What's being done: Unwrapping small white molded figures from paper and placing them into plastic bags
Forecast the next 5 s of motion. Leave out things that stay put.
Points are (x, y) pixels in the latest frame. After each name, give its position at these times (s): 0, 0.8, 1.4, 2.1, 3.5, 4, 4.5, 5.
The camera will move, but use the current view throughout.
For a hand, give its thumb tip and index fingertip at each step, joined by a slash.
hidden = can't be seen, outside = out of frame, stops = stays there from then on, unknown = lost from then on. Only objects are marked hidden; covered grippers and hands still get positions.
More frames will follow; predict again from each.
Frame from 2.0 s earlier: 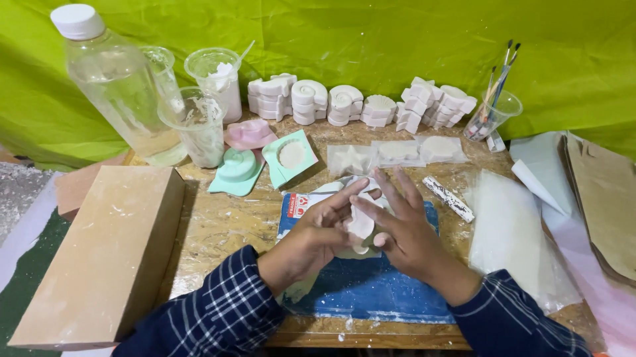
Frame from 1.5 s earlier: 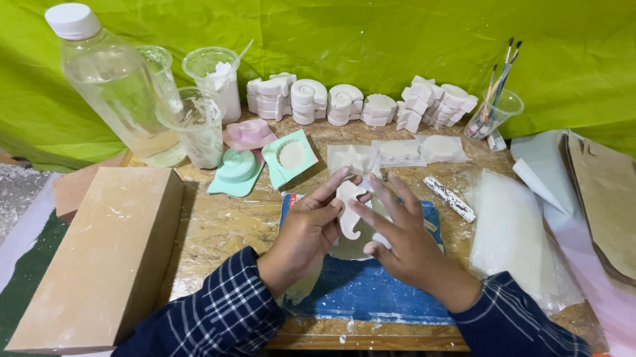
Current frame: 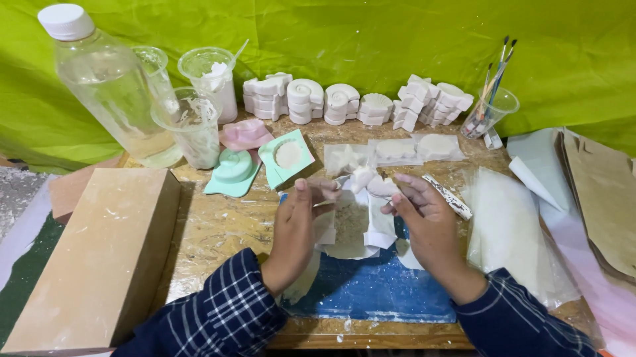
white plaster seahorse figure: (374, 184) (364, 228) (362, 230) (363, 241) (364, 245) (369, 242) (370, 230) (371, 227)
left hand: (303, 181)/(337, 187) (361, 220)/(367, 198) (357, 216)/(372, 195) (359, 228)/(371, 189) (364, 238)/(359, 179) (369, 245)/(359, 187) (372, 246)/(352, 182) (370, 243)/(374, 221)
right hand: (397, 199)/(397, 177) (411, 241)/(395, 210) (392, 267)/(381, 237) (395, 246)/(375, 187) (406, 267)/(377, 215) (402, 247)/(375, 218) (380, 237)/(377, 215) (377, 233)/(372, 208)

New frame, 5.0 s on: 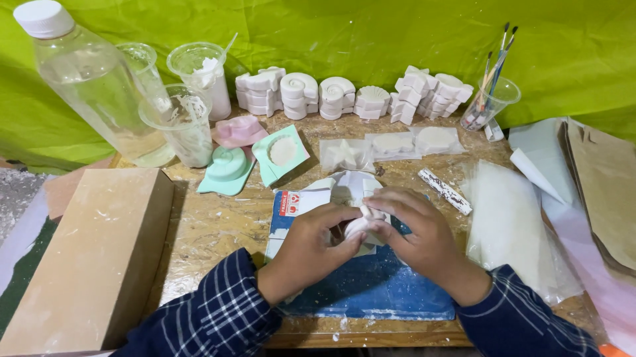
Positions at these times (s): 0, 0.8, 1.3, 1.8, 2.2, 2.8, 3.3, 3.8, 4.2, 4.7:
white plaster seahorse figure: (366, 222) (355, 210) (358, 229) (358, 227) (358, 226) (357, 226) (360, 233) stops
left hand: (364, 238)/(368, 216) (356, 222)/(352, 203) (354, 230)/(357, 223) (359, 226)/(356, 188) (357, 226)/(348, 197) (353, 224)/(349, 194) (352, 222)/(354, 196) (350, 225)/(353, 199) (353, 231)/(354, 204) (359, 234)/(357, 204)
right hand: (372, 228)/(366, 202) (376, 226)/(383, 201) (411, 209)/(374, 244) (402, 218)/(396, 219) (413, 251)/(370, 195) (414, 242)/(370, 202) (403, 235)/(356, 209) (394, 206)/(400, 211) (398, 242)/(364, 213) (396, 216)/(375, 204)

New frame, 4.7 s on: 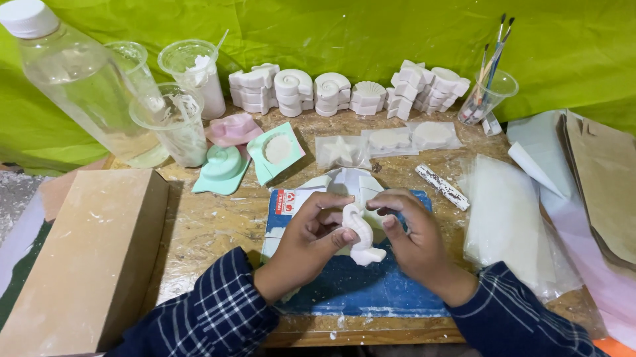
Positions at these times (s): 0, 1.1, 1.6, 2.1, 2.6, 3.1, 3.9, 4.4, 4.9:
white plaster seahorse figure: (360, 235) (365, 240) (360, 218) (340, 210) (352, 229) (341, 242) (354, 193) (345, 191) (337, 194)
clear plastic bag: hidden hidden hidden (502, 218) (483, 204) (363, 242) (370, 248) (361, 246) (349, 277)
left hand: (355, 233)/(353, 203) (361, 245)/(355, 204) (357, 230)/(345, 193) (337, 211)/(341, 196) (338, 204)/(368, 218) (305, 180)/(349, 209) (346, 223)/(363, 225) (350, 225)/(359, 207) (347, 220)/(347, 212)
right hand: (392, 215)/(372, 203) (389, 235)/(389, 203) (374, 214)/(364, 205) (496, 242)/(496, 229) (516, 228)/(490, 216) (423, 258)/(400, 281) (388, 200)/(378, 182) (388, 218)/(378, 190) (376, 231)/(375, 202)

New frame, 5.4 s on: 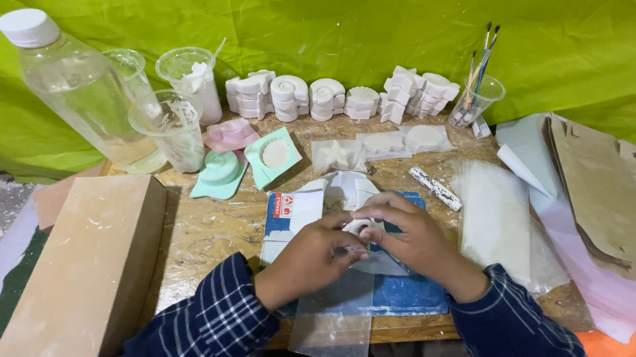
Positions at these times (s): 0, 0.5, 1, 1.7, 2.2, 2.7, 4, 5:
white plaster seahorse figure: (362, 228) (370, 222) (396, 177) (407, 184) (382, 200) (367, 212) (365, 213) (364, 229)
clear plastic bag: (336, 297) (333, 292) (338, 278) (343, 278) (335, 281) stops
left hand: (365, 255)/(368, 254) (366, 250)/(365, 249) (347, 226)/(341, 199) (346, 221)/(359, 217) (346, 216)/(353, 216) (351, 224)/(346, 204) (343, 213)/(345, 208) (345, 217)/(343, 221)
right hand: (364, 233)/(355, 215) (370, 229)/(360, 206) (408, 185)/(405, 167) (404, 199)/(410, 169) (380, 217)/(387, 189) (382, 225)/(371, 195) (378, 224)/(369, 199) (367, 232)/(351, 214)

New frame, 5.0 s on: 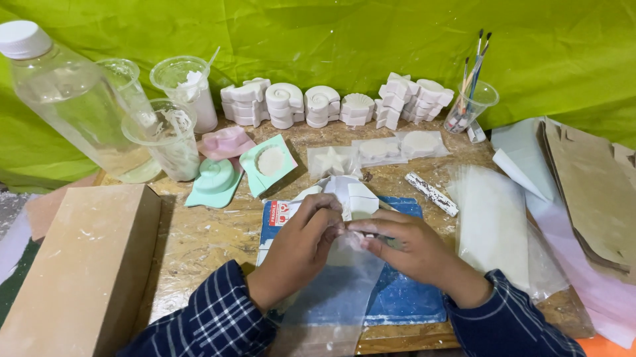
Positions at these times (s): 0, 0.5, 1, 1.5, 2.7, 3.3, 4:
white plaster seahorse figure: (359, 236) (358, 244) (358, 228) (358, 227) (353, 221) (354, 226) (357, 228)
clear plastic bag: (333, 290) (338, 288) (348, 282) (345, 280) (344, 274) (338, 283) (358, 237)
left hand: (341, 224)/(338, 228) (343, 224)/(338, 204) (352, 236)/(349, 207) (339, 222)/(342, 204) (329, 204)/(337, 200) (352, 240)/(345, 202) (365, 257)/(361, 237)
right hand: (362, 239)/(346, 221) (362, 245)/(350, 225) (369, 230)/(362, 213) (378, 221)/(370, 212) (370, 228)/(361, 211) (354, 217)/(353, 197) (351, 187)/(348, 186)

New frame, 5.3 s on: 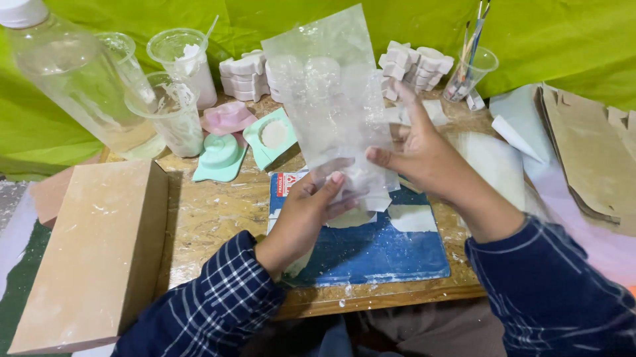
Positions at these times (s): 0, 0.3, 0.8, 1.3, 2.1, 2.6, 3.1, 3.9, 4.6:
white plaster seahorse figure: (356, 185) (352, 181) (352, 184) (360, 178) (371, 200) (378, 212) (376, 212) (365, 208) (371, 197)
clear plastic bag: (333, 107) (343, 116) (352, 174) (359, 157) (395, 215) (381, 204) (380, 203) (366, 187) (372, 181)
left hand: (339, 177)/(351, 164) (335, 163)/(344, 160) (337, 169)/(336, 163) (337, 174)/(339, 166) (362, 235)/(382, 229) (348, 193)/(356, 193) (349, 196)/(355, 199) (341, 185)/(323, 158) (349, 195)/(351, 178)
right hand: (366, 153)/(392, 78) (373, 158)/(372, 149) (372, 175)/(373, 156) (388, 175)/(391, 146) (407, 236)/(389, 199) (406, 194)/(399, 189) (406, 199)/(404, 175) (396, 188)/(390, 178) (400, 192)/(394, 166)

